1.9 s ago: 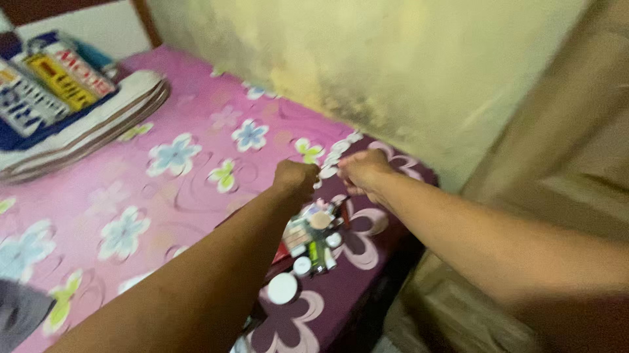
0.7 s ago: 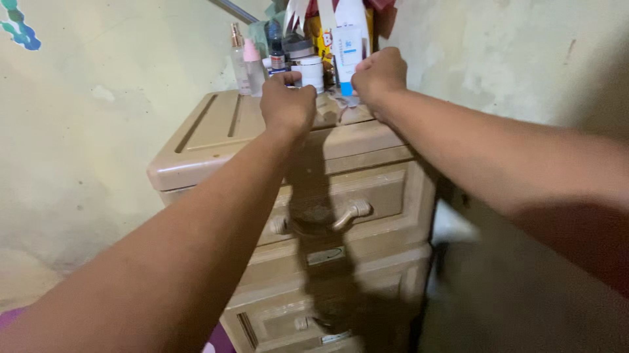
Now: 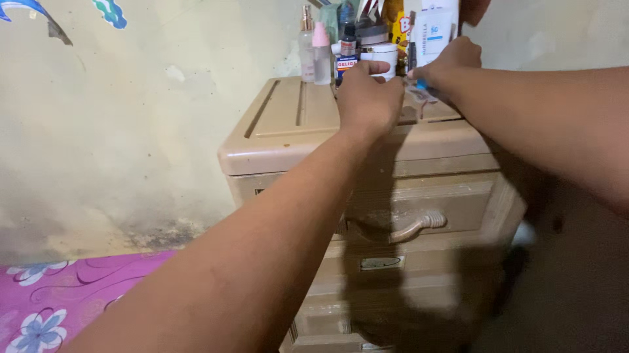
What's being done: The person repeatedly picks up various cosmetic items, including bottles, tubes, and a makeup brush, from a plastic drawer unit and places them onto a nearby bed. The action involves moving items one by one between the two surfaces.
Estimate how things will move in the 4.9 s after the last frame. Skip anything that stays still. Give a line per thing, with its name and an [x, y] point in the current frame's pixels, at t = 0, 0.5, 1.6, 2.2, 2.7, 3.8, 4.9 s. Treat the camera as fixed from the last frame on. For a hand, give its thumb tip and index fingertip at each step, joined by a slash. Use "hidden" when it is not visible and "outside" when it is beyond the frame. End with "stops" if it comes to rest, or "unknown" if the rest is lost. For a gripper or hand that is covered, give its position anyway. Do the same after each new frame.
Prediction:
white tube with blue cap: [432, 44] [426, 31] outside outside outside outside outside
left hand: [398, 82]/[383, 71] [391, 83]/[378, 74] outside outside outside outside [326, 56]/[304, 40]
right hand: [411, 76]/[439, 66] [402, 61]/[431, 49] outside outside outside outside [357, 48]/[354, 36]

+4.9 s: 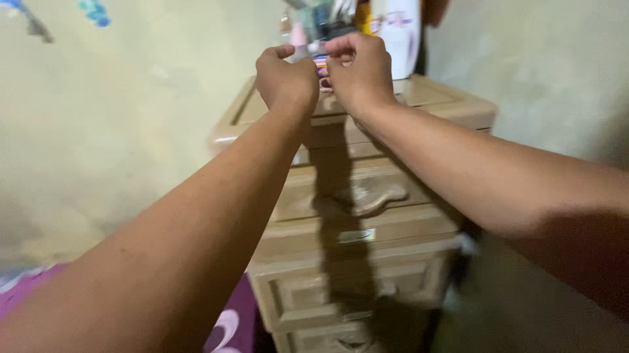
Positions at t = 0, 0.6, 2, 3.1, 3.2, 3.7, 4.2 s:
small white bottle with pink cap: hidden [411, 49] [388, 46] [125, 246] [128, 275] outside outside
left hand: [305, 64]/[287, 51] [390, 72]/[375, 61] [384, 76]/[372, 69] [72, 255]/[71, 267] [66, 287]/[66, 297] outside outside
right hand: [329, 58]/[326, 49] [411, 63]/[433, 57] [384, 67]/[399, 59] [132, 254]/[132, 259] [134, 283]/[132, 285] outside outside

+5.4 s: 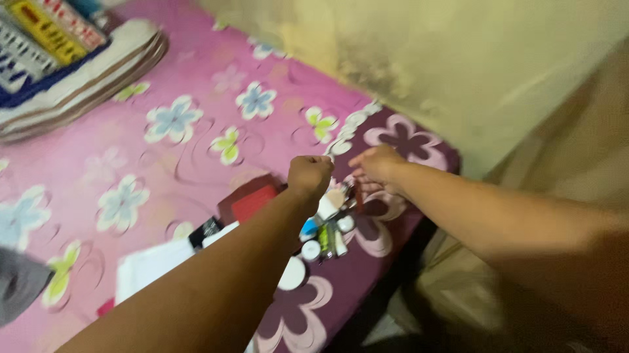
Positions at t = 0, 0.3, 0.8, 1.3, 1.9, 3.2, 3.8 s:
left hand: [330, 162]/[328, 174] [421, 94]/[418, 103] unknown
right hand: [362, 165]/[351, 166] [452, 88]/[432, 82] unknown

